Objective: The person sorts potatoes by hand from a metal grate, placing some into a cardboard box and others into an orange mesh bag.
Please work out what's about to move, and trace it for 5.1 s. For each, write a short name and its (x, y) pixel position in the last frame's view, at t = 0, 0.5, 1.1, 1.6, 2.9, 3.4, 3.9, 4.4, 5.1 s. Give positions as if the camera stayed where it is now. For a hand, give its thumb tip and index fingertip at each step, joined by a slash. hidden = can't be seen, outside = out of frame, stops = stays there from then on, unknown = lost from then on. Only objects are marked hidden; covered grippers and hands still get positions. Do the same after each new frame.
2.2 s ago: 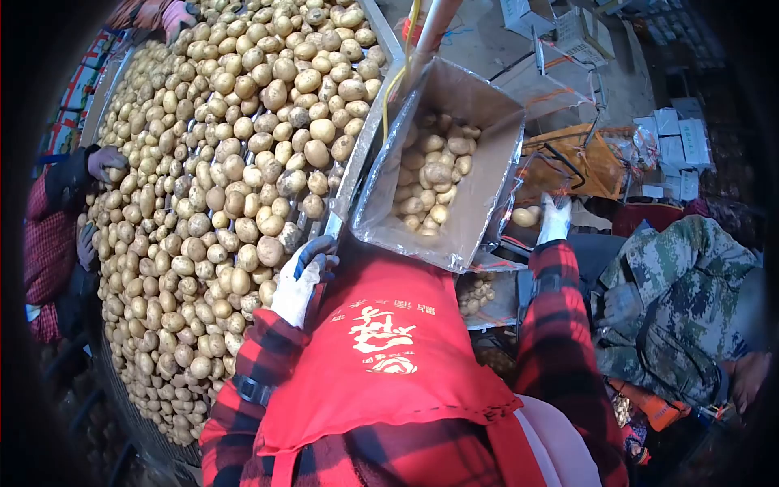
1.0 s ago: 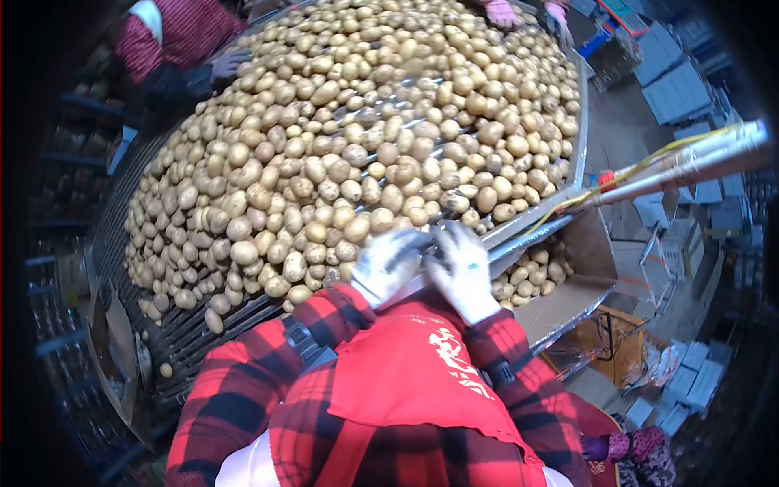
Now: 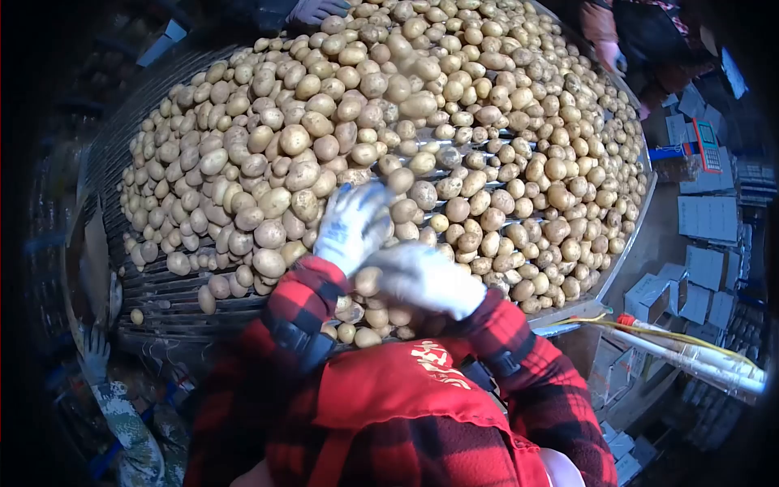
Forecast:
bunch of small potatoes: hidden hidden hidden (360, 241) (401, 238) (390, 235) (370, 235) (348, 244) (347, 249)
left hand: (383, 218)/(388, 192) (379, 235)/(385, 212) (360, 204)/(374, 193) (365, 226)/(374, 202) (411, 218)/(427, 204) (390, 197)/(416, 204) (366, 206)/(391, 193) (340, 219)/(364, 214) (346, 221)/(370, 213)
right hand: (387, 273)/(379, 252) (493, 182)/(494, 172) (397, 195)/(396, 158) (423, 163)/(431, 140) (439, 146)/(454, 142) (447, 154)/(455, 129) (444, 136)/(448, 119) (396, 117)/(405, 115) (507, 194)/(515, 192)

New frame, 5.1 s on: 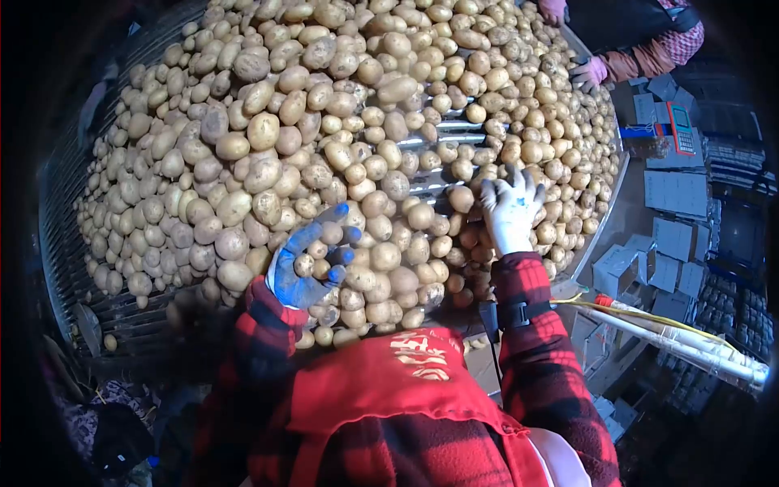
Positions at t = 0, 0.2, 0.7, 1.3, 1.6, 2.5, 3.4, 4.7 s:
bunch of small potatoes: (318, 254) (327, 251) (333, 241) (315, 267) (320, 266) (293, 302) (390, 319) (570, 375)
left hand: (314, 225)/(339, 212) (320, 219)/(354, 211) (323, 207)/(358, 193) (298, 243)/(330, 229) (293, 255)/(316, 245) (299, 305)/(304, 268) (381, 267)/(384, 246) (488, 338)/(516, 322)
right hand: (484, 182)/(493, 179) (427, 152)/(437, 130) (395, 162)/(394, 152) (376, 133)/(379, 128) (377, 132)/(383, 130) (403, 162)/(402, 159) (399, 323)/(391, 272) (582, 381)/(582, 366)

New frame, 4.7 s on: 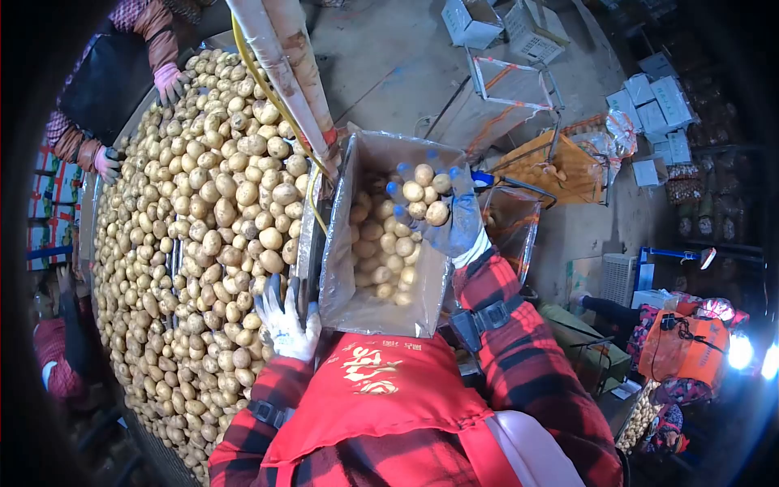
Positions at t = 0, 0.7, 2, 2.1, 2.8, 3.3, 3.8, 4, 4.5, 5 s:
bunch of small potatoes: (426, 195) (372, 249) hidden hidden hidden hidden hidden hidden hidden hidden
left hand: (309, 309)/(292, 278) (349, 214)/(355, 196) (319, 357)/(311, 330) (312, 360)/(305, 340) (227, 381)/(210, 369) (230, 376)/(214, 364) (207, 355)/(182, 346) (221, 372)/(202, 356) (246, 385)/(228, 367) (246, 391)/(230, 378)
right hand: (453, 170)/(421, 167) (391, 205)/(359, 213) (517, 305)/(502, 304) (486, 328)/(485, 315) (225, 304)/(202, 286) (187, 213)/(181, 208) (187, 343)/(177, 336) (216, 350)/(201, 344) (220, 310)/(200, 303) (198, 336)/(189, 330)

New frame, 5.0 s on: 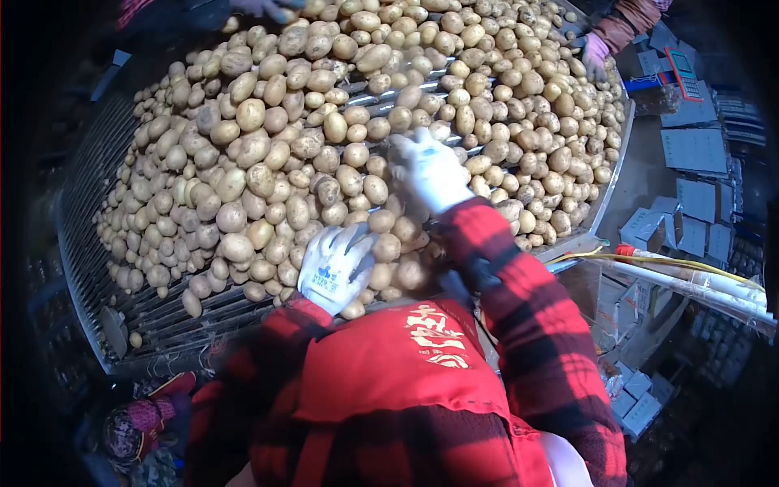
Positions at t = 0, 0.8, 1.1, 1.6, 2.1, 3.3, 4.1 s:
brown oval potato: hidden (479, 244) (546, 306) hidden hidden hidden hidden
left hand: (366, 264)/(372, 236) (386, 202)/(389, 171) (372, 222)/(383, 192) (377, 220)/(386, 188) (373, 223)/(386, 190) (383, 211)/(387, 184) (366, 149)/(373, 119)
right hand: (401, 166)/(399, 148) (494, 224)/(471, 209) (555, 289)/(544, 281) (521, 226)/(526, 204) (455, 170)/(453, 142) (314, 50)/(307, 23) (492, 104)/(500, 65)

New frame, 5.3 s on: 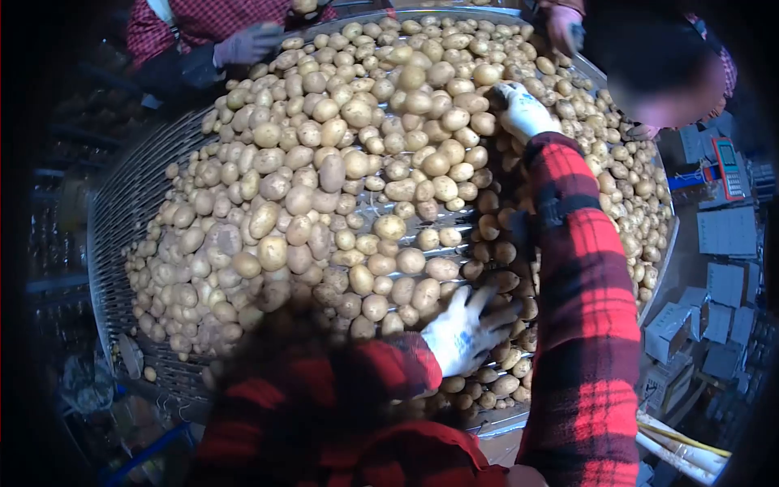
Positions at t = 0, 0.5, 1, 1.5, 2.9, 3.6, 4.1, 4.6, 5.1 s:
brown potato: hidden hidden (550, 462) outside hidden hidden hidden hidden hidden
left hand: (484, 350)/(505, 328) (455, 396)/(463, 378) (392, 410)/(401, 378) (400, 397)/(418, 379) (398, 401)/(412, 383) (446, 322)/(450, 285) (439, 403)/(450, 375) (355, 340)/(371, 320) (344, 312)/(369, 297)
right hand: (510, 112)/(491, 89) (545, 265)/(532, 234) (575, 455)/(563, 440) outside (465, 420)/(482, 405) (494, 305)/(497, 285) (431, 266)/(436, 237) (432, 274)/(438, 248) (391, 298)/(385, 270)

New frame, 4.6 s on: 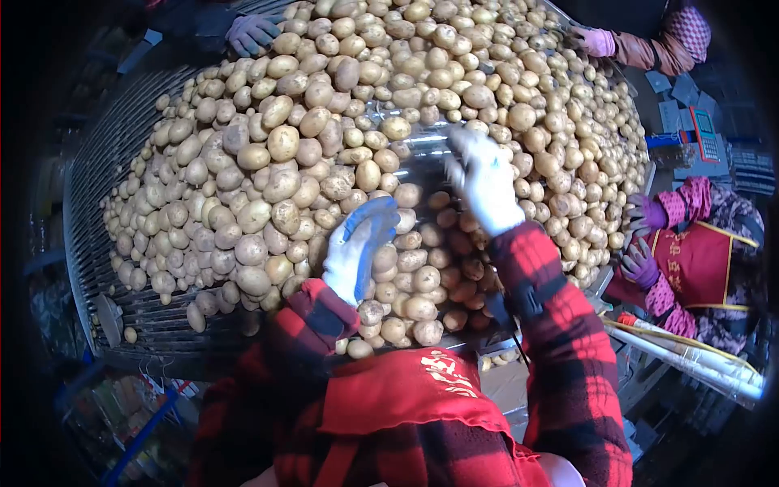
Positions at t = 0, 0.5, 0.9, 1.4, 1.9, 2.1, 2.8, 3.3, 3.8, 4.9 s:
bunch of small potatoes: hidden (372, 219) (357, 259) (349, 254) (360, 262) (369, 259) (387, 257) (372, 260) (369, 250) (365, 249)
left hand: (373, 218)/(388, 201) (359, 196)/(380, 187) (361, 233)/(379, 210) (341, 216)/(359, 228) (366, 230)/(388, 228) (376, 240)/(399, 233) (395, 246)/(412, 221) (372, 235)/(398, 217) (364, 227)/(385, 224) (361, 223)/(391, 211)
right hand: (447, 157)/(452, 133) (408, 179)/(400, 155) (399, 203)/(389, 175) (433, 212)/(433, 188) (508, 186)/(516, 163) (467, 154)/(472, 148) (452, 161)/(458, 139) (428, 111)/(421, 88) (516, 99)/(515, 72) (470, 111)/(469, 109)

